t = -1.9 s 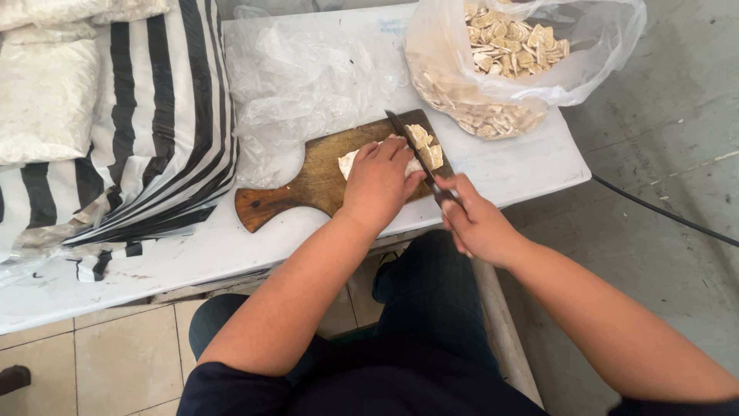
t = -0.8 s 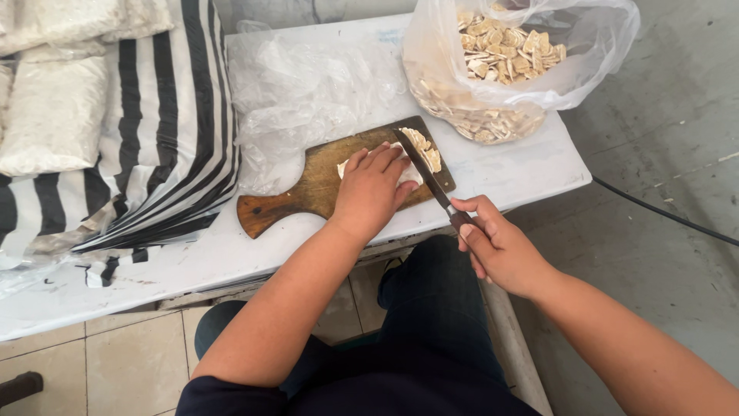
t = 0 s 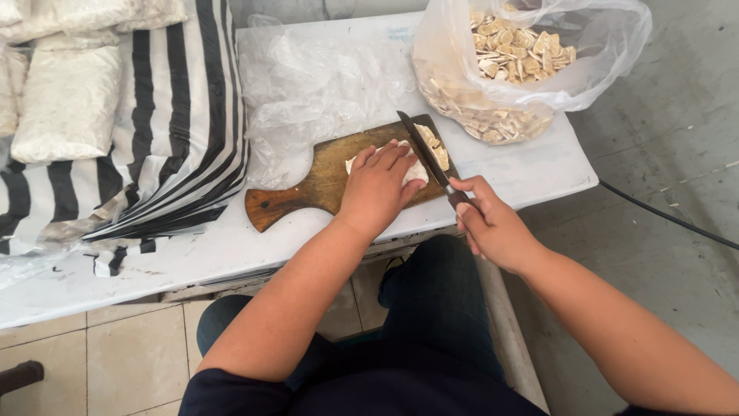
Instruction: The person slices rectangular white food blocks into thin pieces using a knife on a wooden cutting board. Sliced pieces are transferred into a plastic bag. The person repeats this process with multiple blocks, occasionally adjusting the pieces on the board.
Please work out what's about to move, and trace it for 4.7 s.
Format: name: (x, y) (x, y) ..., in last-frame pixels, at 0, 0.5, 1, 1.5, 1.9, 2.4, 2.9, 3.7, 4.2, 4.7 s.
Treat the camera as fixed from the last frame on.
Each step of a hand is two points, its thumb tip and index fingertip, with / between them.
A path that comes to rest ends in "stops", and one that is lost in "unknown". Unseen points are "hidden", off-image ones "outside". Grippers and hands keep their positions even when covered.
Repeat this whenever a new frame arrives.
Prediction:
dark-bladed kitchen knife: (440, 174) (430, 182) (435, 176) (438, 193) (420, 172) (435, 191) (416, 165) (428, 190) (426, 179) (411, 170)
right hand: (461, 210)/(449, 185) (450, 213)/(439, 192) (453, 208)/(445, 185) (461, 228)/(448, 204) (441, 204)/(430, 181) (458, 227)/(446, 201) (437, 198)/(428, 177) (450, 228)/(438, 204) (452, 218)/(439, 192) (435, 205)/(425, 184)

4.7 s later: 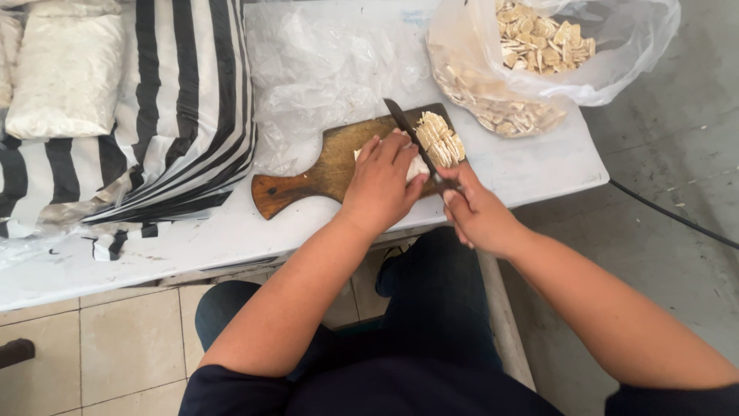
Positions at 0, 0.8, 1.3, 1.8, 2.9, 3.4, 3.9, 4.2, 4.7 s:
dark-bladed kitchen knife: (424, 159) (428, 172) (433, 166) (445, 184) (440, 184) (425, 158) (430, 184) (422, 159) (429, 182)
left hand: (422, 181)/(416, 148) (421, 178)/(415, 147) (418, 184)/(412, 145) (418, 184)/(408, 147) (417, 184)/(406, 148) (415, 184)/(405, 147) (413, 185)/(402, 149) stops
right hand: (447, 196)/(437, 174) (446, 207)/(436, 183) (453, 200)/(443, 175) (471, 225)/(456, 186) (468, 222)/(448, 188) (449, 194)/(434, 160) (457, 219)/(438, 187) (444, 191)/(430, 158) (458, 223)/(439, 188)

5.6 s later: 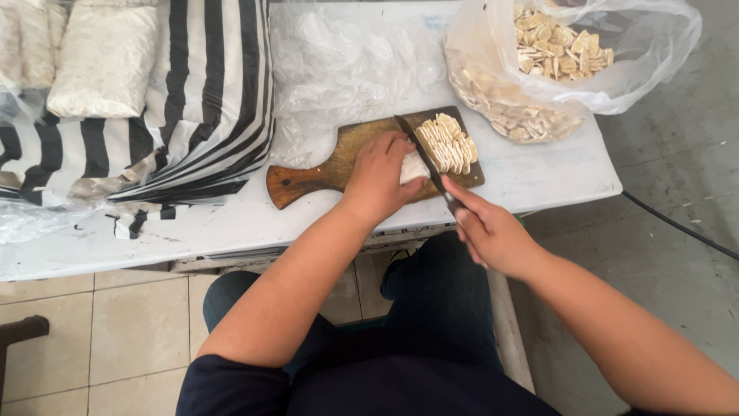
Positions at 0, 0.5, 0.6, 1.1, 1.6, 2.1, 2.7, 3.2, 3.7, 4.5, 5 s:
dark-bladed kitchen knife: (438, 180) (435, 168) (438, 176) (426, 158) (437, 181) (426, 156) (425, 169) (437, 178) (420, 155) (420, 156) (429, 177)
right hand: (459, 217)/(443, 181) (461, 208)/(445, 173) (464, 215)/(447, 179) (446, 191)/(432, 158) (464, 222)/(447, 185) (452, 194)/(438, 160) (448, 205)/(431, 171) (466, 221)/(448, 183) (444, 191)/(431, 156) (441, 190)/(428, 155) (458, 218)/(438, 183)

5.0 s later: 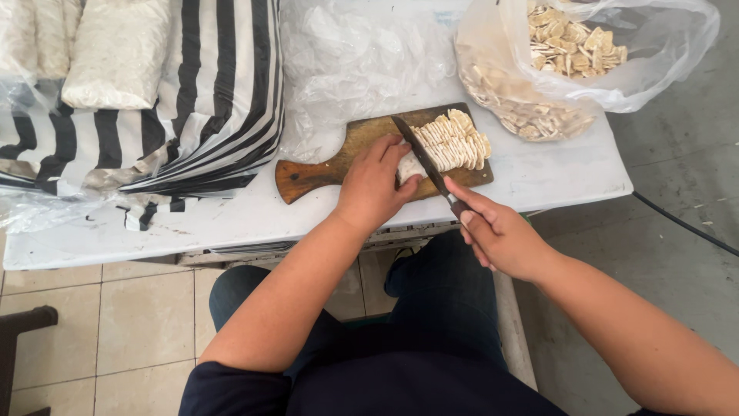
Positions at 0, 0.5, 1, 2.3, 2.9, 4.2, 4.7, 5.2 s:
dark-bladed kitchen knife: (436, 178) (430, 162) (424, 171) (427, 174) (416, 157) (424, 183) (416, 158) (415, 179)
left hand: (415, 180)/(407, 146) (414, 179)/(406, 146) (415, 179)/(406, 146) (410, 181)/(400, 151) (409, 183)/(401, 154) (403, 183)/(395, 158) stops
right hand: (464, 219)/(445, 184) (456, 202)/(441, 168) (447, 209)/(430, 175) (457, 216)/(439, 179) (438, 187)/(423, 154) (453, 221)/(435, 191) (441, 194)/(426, 167) (434, 210)/(418, 182)

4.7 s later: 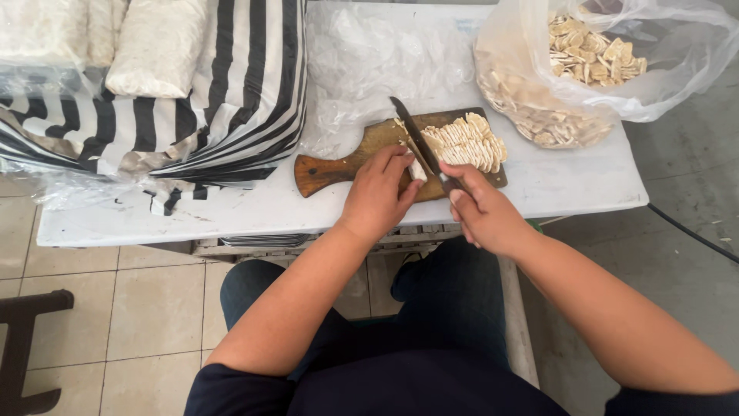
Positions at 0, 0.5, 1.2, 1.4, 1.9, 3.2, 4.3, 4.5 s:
dark-bladed kitchen knife: (431, 159) (429, 180) (432, 180) (432, 180) (432, 180) (428, 189) (423, 176) (423, 177)
left hand: (417, 184)/(409, 158) (416, 185)/(408, 158) (416, 183)/(405, 158) (415, 183)/(405, 160) (417, 183)/(408, 157) (402, 170)/(401, 157) stops
right hand: (455, 196)/(441, 169) (447, 211)/(432, 183) (455, 216)/(441, 184) (454, 216)/(441, 184) (457, 219)/(444, 189) (444, 212)/(434, 186) stops

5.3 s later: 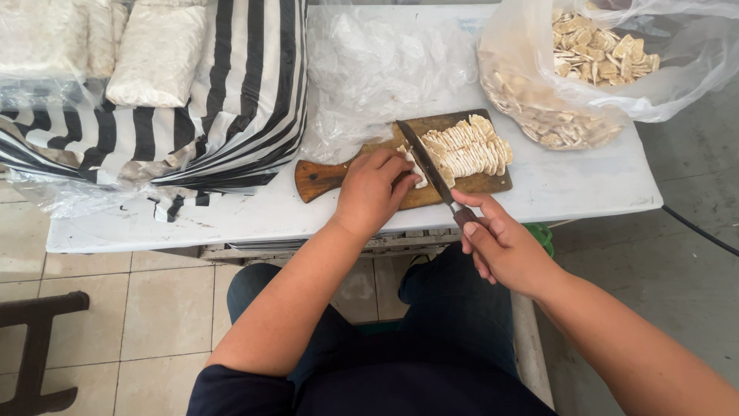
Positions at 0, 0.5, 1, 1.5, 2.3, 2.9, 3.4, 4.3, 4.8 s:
right hand: (467, 227)/(453, 193) (465, 232)/(449, 197) (452, 218)/(438, 187) (453, 221)/(440, 192) (461, 221)/(446, 188) (460, 230)/(445, 198) (448, 219)/(436, 189) (445, 210)/(434, 183) (452, 213)/(439, 184)

